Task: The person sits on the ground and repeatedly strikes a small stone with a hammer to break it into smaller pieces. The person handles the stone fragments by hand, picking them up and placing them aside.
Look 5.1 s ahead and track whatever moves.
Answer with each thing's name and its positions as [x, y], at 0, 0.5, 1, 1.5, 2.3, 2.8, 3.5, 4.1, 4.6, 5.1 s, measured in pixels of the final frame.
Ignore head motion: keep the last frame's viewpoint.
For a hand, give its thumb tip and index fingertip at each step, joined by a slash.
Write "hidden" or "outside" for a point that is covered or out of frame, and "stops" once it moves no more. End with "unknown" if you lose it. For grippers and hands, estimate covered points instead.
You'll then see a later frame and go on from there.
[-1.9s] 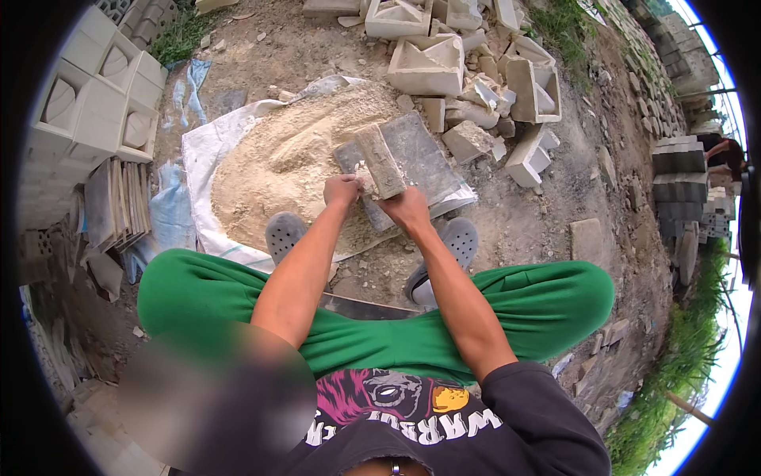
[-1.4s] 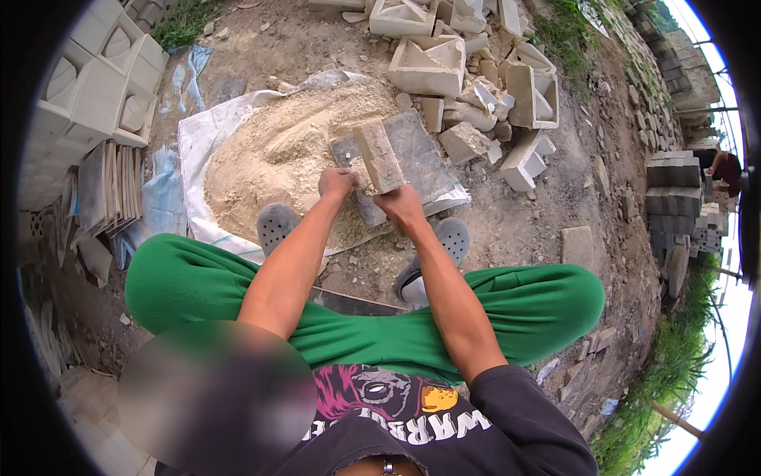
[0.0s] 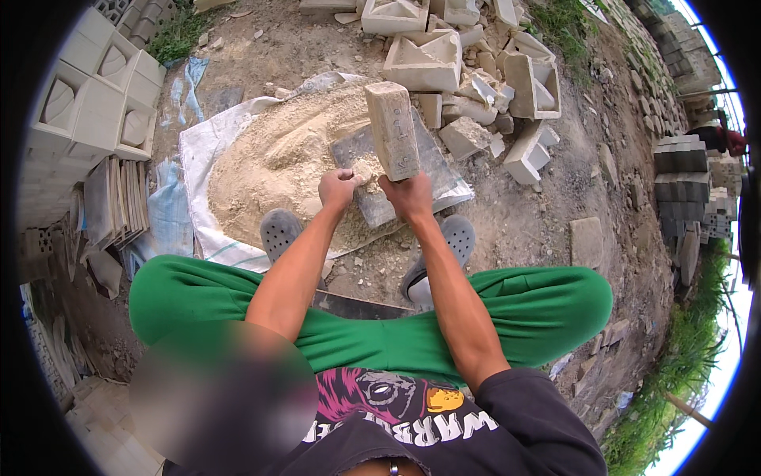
wooden block-headed mallet: [394, 136] [398, 132] [384, 130] [396, 146] [400, 138] [404, 128] [388, 157] [382, 168] [393, 151] [399, 134]
right hand: [381, 181]/[388, 178] [385, 180]/[391, 186] [378, 178]/[389, 176] [392, 190]/[398, 190] [382, 181]/[389, 175] [385, 171]/[393, 168] [377, 199]/[386, 195] [380, 202]/[391, 201] [380, 194]/[388, 187] [382, 178]/[393, 169]

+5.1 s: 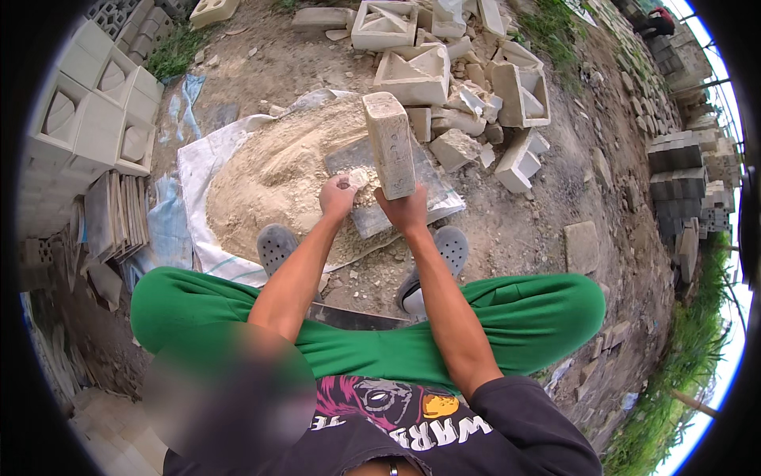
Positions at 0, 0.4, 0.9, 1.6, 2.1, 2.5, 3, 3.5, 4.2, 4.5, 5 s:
wooden block-headed mallet: [390, 149] [388, 153] [389, 161] [390, 137] [404, 145] [384, 169] [367, 175] [375, 166] [383, 175] [394, 141] [398, 142]
right hand: [375, 191]/[385, 183] [383, 199]/[388, 199] [384, 206]/[389, 204] [380, 185]/[388, 182] [388, 188]/[391, 195] [383, 210]/[392, 211] [370, 212]/[378, 211] [370, 208]/[378, 202] [384, 218]/[392, 221] [382, 190]/[389, 191] [384, 192]/[391, 196]

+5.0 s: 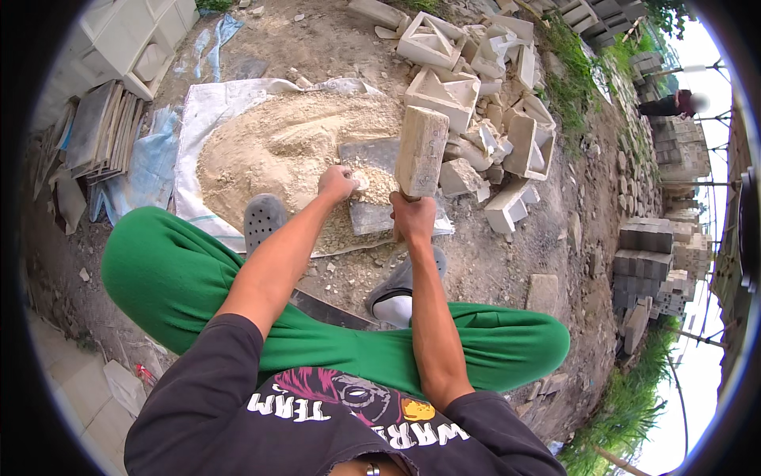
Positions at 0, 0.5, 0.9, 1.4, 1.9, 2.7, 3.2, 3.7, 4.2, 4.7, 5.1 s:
wooden block-headed mallet: [421, 155] [420, 152] [399, 169] [387, 179] [397, 179] [410, 163] [397, 159] [400, 163] [402, 173] stops
small cream-colored stone: [360, 181] [360, 181] [358, 181] [360, 177] [365, 175] [356, 179] [327, 185] [351, 185] [342, 176] [335, 182] [371, 180]
left hand: [359, 184]/[349, 175] [359, 183]/[350, 179] [357, 183]/[350, 181] [358, 181]/[348, 177] [366, 181]/[362, 166] [360, 190]/[358, 167] [331, 195]/[324, 172] [360, 201]/[358, 195] [350, 189]/[347, 168] [339, 192]/[335, 171] [367, 193]/[366, 172]
right hand: [393, 197]/[396, 202] [394, 194]/[397, 199] [384, 213]/[388, 219] [380, 220]/[387, 225] [386, 220]/[393, 223] [385, 204]/[389, 208] [380, 203]/[387, 201] [383, 206]/[391, 207] [388, 214]/[393, 216] stops

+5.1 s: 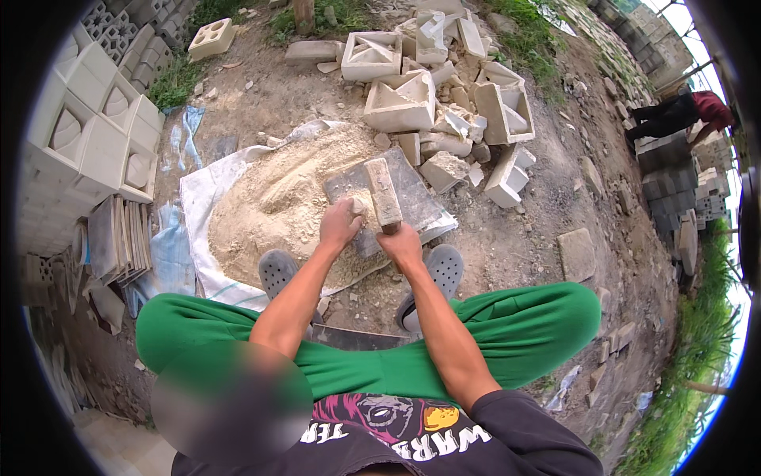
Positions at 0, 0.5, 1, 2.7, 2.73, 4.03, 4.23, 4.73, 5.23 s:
wooden block-headed mallet: [384, 194] [391, 174] [393, 162] [377, 193] [369, 200] [392, 175] [377, 203] [372, 199] [379, 149]
left hand: [359, 220]/[351, 201] [350, 208]/[346, 205] [347, 210]/[344, 209] [350, 217]/[345, 218] [350, 217]/[345, 218] [346, 213]/[341, 214] stops
right hand: [380, 235]/[390, 231] [377, 217]/[384, 217] [385, 214]/[392, 214] [370, 231]/[376, 225] [371, 235]/[378, 229] [370, 214]/[377, 209] [373, 241]/[381, 239] [368, 234]/[375, 229] [368, 205]/[376, 197]

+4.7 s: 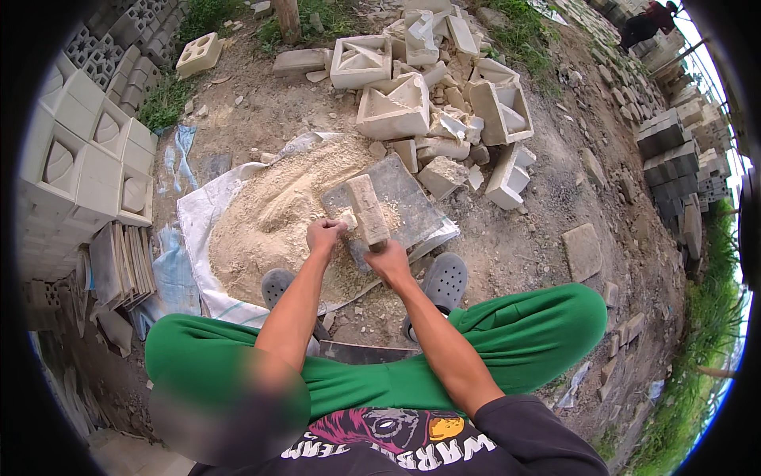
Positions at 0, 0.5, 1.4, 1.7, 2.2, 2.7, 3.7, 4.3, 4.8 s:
wooden block-headed mallet: [369, 212] [371, 164] [360, 213] [364, 193] [368, 217] [387, 190] [372, 197] [373, 208] [371, 209]
right hand: [367, 248]/[375, 242] [364, 222]/[372, 213] [361, 246]/[369, 241] [364, 243]/[373, 239] [366, 258]/[375, 255] [374, 239]/[383, 233] [375, 243]/[382, 244] [376, 249]/[383, 249] [372, 241]/[379, 241]

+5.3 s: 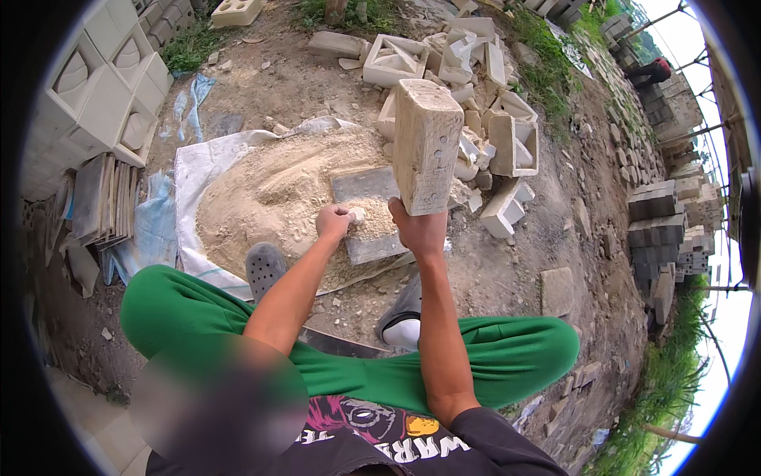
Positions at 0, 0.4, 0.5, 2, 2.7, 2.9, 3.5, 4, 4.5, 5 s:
wooden block-headed mallet: [426, 150] [390, 202] [401, 179] [400, 167] [412, 137] [431, 125] [368, 205] [429, 191] [398, 211] [411, 152]
left hand: [354, 215]/[349, 215] [352, 214]/[346, 211] [355, 214]/[349, 212] [351, 212]/[350, 208] [338, 221]/[336, 221] [338, 221]/[335, 220] [347, 207]/[343, 193] [370, 215]/[361, 214] [361, 206]/[361, 199] [352, 205]/[351, 203]
right hand: [392, 203]/[399, 199] [377, 246]/[381, 248] [385, 227]/[389, 231] [380, 219]/[385, 222] [396, 201]/[402, 206] [392, 189]/[398, 190] [364, 251]/[369, 249] [414, 243]/[417, 242] [391, 256]/[397, 257] [380, 201]/[390, 201]

